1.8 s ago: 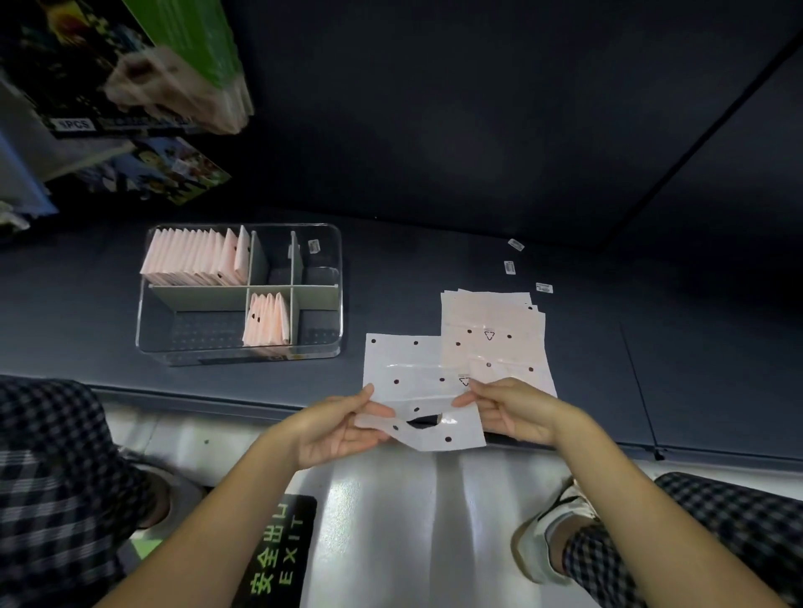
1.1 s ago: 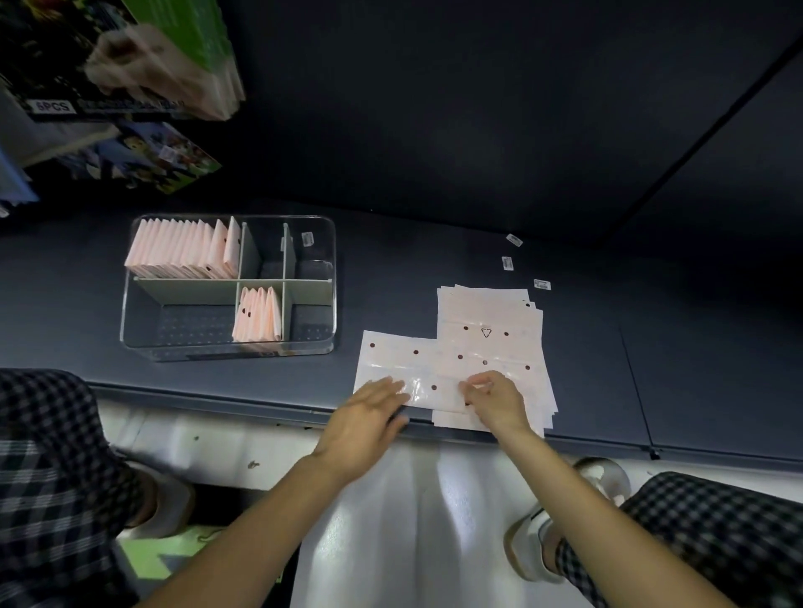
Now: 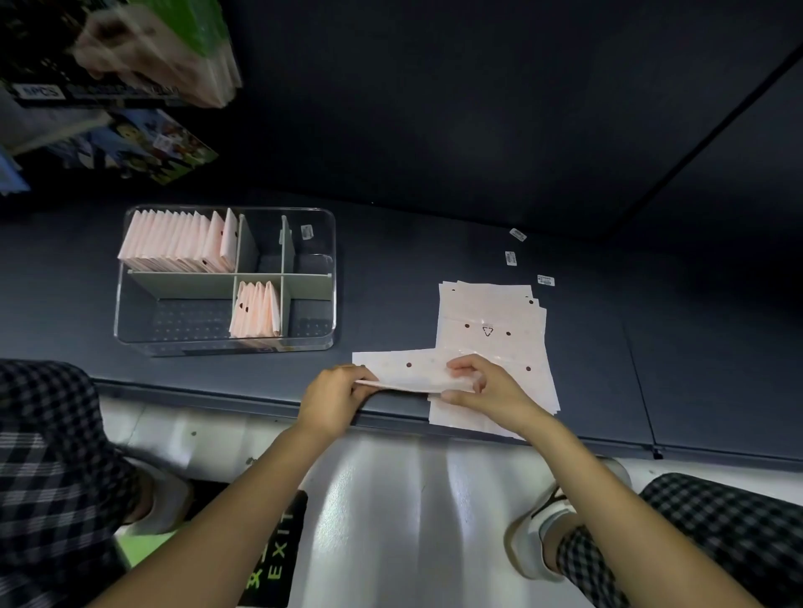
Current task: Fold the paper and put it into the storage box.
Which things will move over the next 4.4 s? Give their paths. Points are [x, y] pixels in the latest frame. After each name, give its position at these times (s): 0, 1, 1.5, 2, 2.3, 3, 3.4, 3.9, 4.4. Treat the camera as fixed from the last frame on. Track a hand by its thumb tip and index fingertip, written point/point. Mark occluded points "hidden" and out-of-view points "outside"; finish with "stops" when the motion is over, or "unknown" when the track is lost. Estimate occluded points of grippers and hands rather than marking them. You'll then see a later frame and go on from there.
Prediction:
pink dotted paper bag: [412, 372] [415, 367] [416, 344] [417, 342] [426, 367] [418, 373] [406, 383] [411, 367] [401, 337]
left hand: [373, 380]/[377, 380] [409, 405]/[408, 374] [411, 335]/[425, 339] [395, 344]/[400, 341] [390, 336]/[399, 326] [396, 326]/[403, 335] [404, 334]/[416, 339] [403, 340]/[405, 334] [383, 338]/[380, 339]
right hand: [440, 395]/[446, 371] [445, 351]/[458, 347] [422, 332]/[410, 340] [424, 343]/[418, 352] [434, 343]/[421, 328] [438, 339]/[423, 339] [412, 336]/[403, 334] [433, 328]/[432, 331] [409, 340]/[407, 344]

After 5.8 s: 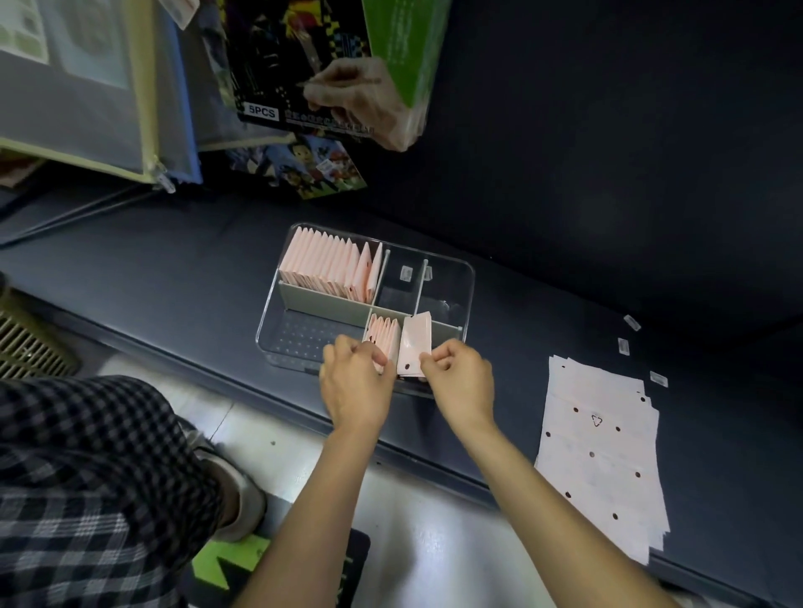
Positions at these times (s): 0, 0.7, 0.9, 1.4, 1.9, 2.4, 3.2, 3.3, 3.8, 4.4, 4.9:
pink dotted paper bag: [414, 345] [404, 340] [401, 340] [397, 338] hidden hidden hidden hidden hidden hidden hidden
pink dotted paper bag: [598, 451] [598, 451] [598, 451] [598, 451] [598, 451] [598, 451] [529, 467] [526, 462] [506, 449] [499, 451] [496, 453]
left hand: [385, 356]/[381, 362] [388, 359]/[378, 363] [392, 360]/[382, 367] [389, 363]/[385, 364] [420, 364]/[414, 360] [490, 493]/[491, 461] [516, 481]/[515, 489] [505, 463]/[510, 465] [504, 486]/[511, 463] [466, 527]/[483, 509] [473, 499]/[476, 496]
right hand: [426, 355]/[427, 364] [408, 355]/[413, 360] [405, 356]/[410, 360] [393, 344]/[404, 365] [494, 422]/[502, 421] [554, 535]/[560, 496] [584, 470]/[563, 479] [628, 447]/[577, 453] [564, 468]/[572, 456] [554, 470]/[564, 457] [529, 519]/[527, 457]

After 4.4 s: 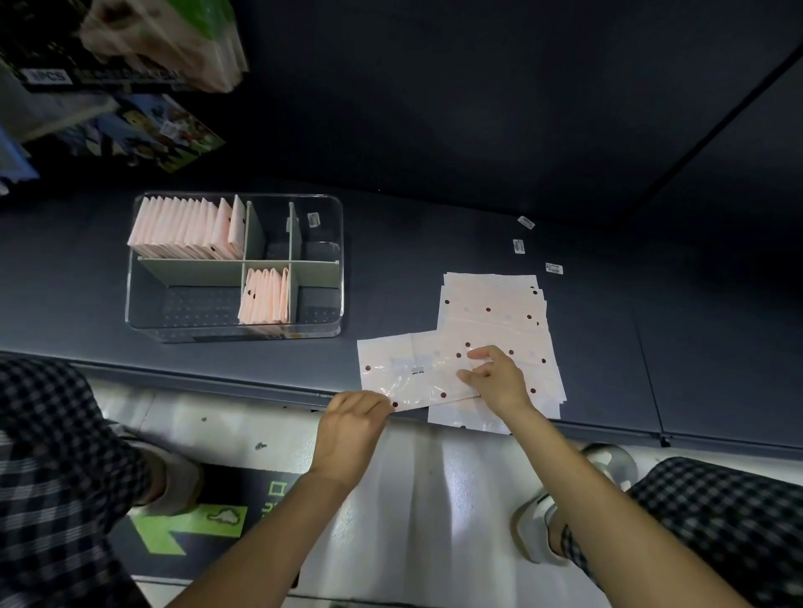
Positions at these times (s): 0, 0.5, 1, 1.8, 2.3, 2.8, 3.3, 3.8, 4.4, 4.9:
pink dotted paper bag: [417, 370] [412, 372] [412, 365] [424, 351] [429, 345] [420, 299] [429, 294] [436, 276] [428, 318] [412, 331]
left hand: [380, 440]/[390, 420] [381, 414]/[383, 411] [381, 396]/[381, 395] [427, 382]/[413, 337] [416, 355]/[412, 324] [416, 292]/[431, 299] [408, 281]/[423, 284] [401, 278]/[404, 265] [405, 257]/[418, 277] [411, 266]/[431, 280]
right hand: [458, 371]/[469, 358] [436, 418]/[431, 366] [455, 384]/[442, 360] [458, 344]/[463, 348] [458, 330]/[474, 322] [429, 288]/[405, 307] [434, 296]/[450, 327] [449, 276]/[434, 278] [463, 282]/[437, 277] [429, 285]/[427, 290]

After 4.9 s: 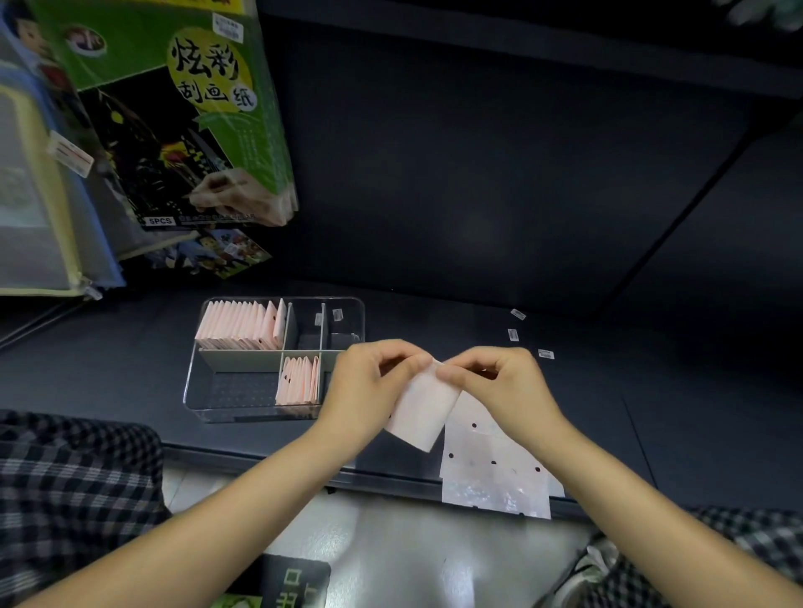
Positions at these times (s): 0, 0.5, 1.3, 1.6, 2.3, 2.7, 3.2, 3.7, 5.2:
pink dotted paper bag: [424, 407] [438, 395] [381, 411] [381, 401] [343, 379] [311, 371] [314, 371] [313, 371] hidden
pink dotted paper bag: [493, 456] [493, 456] [493, 456] [493, 456] [493, 456] [493, 456] [493, 456] [493, 456] [462, 436]
left hand: [423, 356]/[438, 366] [423, 391]/[423, 393] [367, 453]/[363, 435] [319, 383]/[309, 389] [306, 384]/[296, 389] [301, 386]/[295, 394] [302, 383]/[299, 388] [307, 380]/[300, 388] [437, 492]/[435, 451]
right hand: [436, 370]/[435, 373] [456, 361]/[455, 361] [398, 419]/[394, 428] [396, 410]/[392, 421] [356, 386]/[356, 393] [322, 381]/[322, 381] [309, 374]/[316, 388] [310, 378]/[323, 386] [460, 461]/[459, 465]

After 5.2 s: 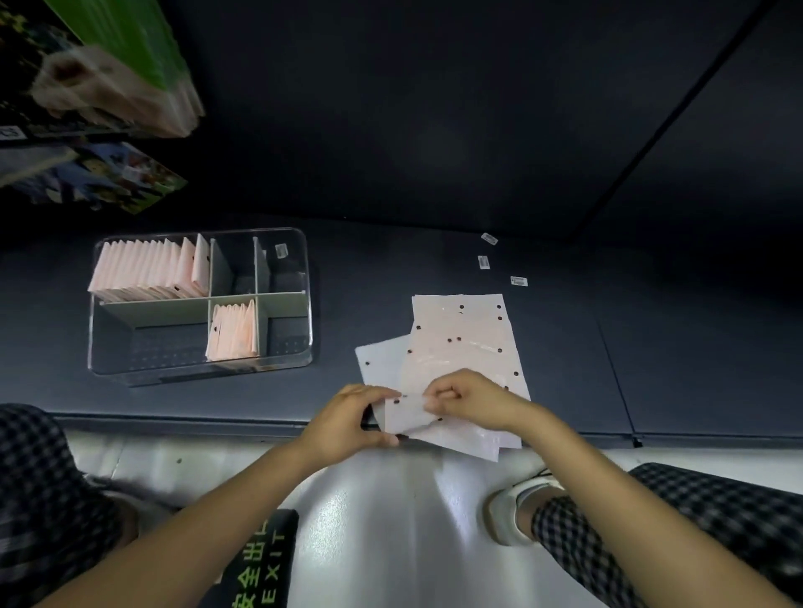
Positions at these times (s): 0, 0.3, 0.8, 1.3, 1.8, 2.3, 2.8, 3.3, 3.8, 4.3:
pink dotted paper bag: [414, 391] [424, 384] [408, 385] [404, 371] [414, 378] [401, 377] [406, 373] [406, 374] [407, 372] [403, 339]
left hand: [399, 439]/[397, 396] [391, 420]/[379, 385] [385, 471]/[382, 410] [385, 464]/[394, 408] [385, 450]/[399, 407] [387, 421]/[379, 378] [358, 380]/[348, 383] [416, 421]/[394, 363] [414, 417]/[405, 371] [400, 334]/[406, 359]
right hand: [423, 406]/[422, 411] [401, 356]/[403, 360] [376, 350]/[380, 348] [386, 419]/[379, 387] [462, 408]/[468, 389] [443, 383]/[437, 380] [442, 361]/[452, 365] [440, 358]/[447, 363] [436, 359]/[453, 370] [447, 271]/[435, 305]

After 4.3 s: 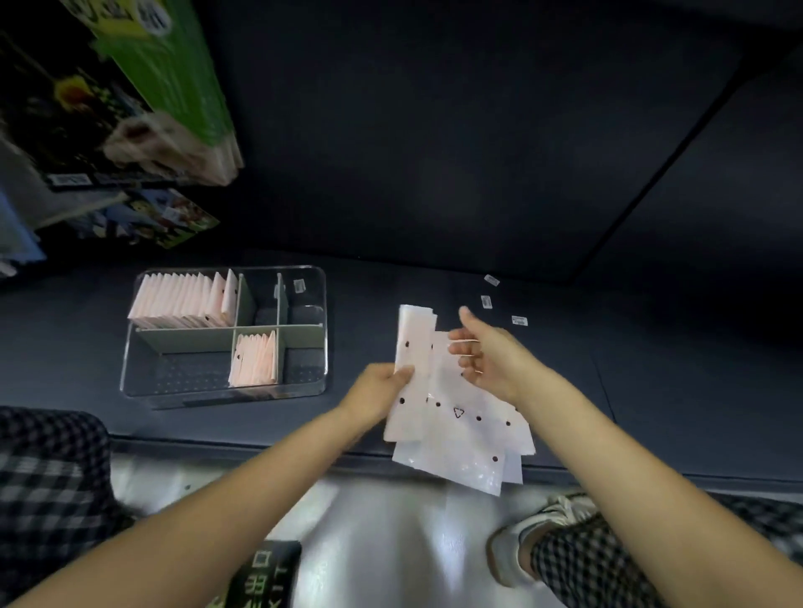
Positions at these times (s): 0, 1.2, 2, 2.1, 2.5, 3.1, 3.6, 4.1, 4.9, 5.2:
pink dotted paper bag: [412, 371] [385, 335] [386, 334] [384, 333] [386, 366] [379, 385] [313, 345] [285, 344] [297, 360] [297, 360]
pink dotted paper bag: [462, 411] [462, 411] [462, 411] [462, 411] [462, 411] [462, 411] [462, 411] [462, 411] [462, 411] [443, 412]
left hand: [410, 365]/[416, 389] [372, 317]/[384, 325] [365, 329]/[370, 324] [363, 326]/[367, 314] [357, 307]/[381, 311] [374, 354]/[386, 357] [278, 355]/[278, 345] [260, 373]/[267, 348] [374, 443]/[387, 409] [409, 449]/[405, 384]
right hand: [455, 309]/[444, 340] [405, 317]/[391, 335] [402, 328]/[395, 331] [402, 322]/[398, 313] [410, 322]/[391, 313] [388, 353]/[382, 363] [324, 341]/[326, 357] [299, 347]/[300, 356] [453, 462]/[455, 462] [458, 417]/[466, 433]

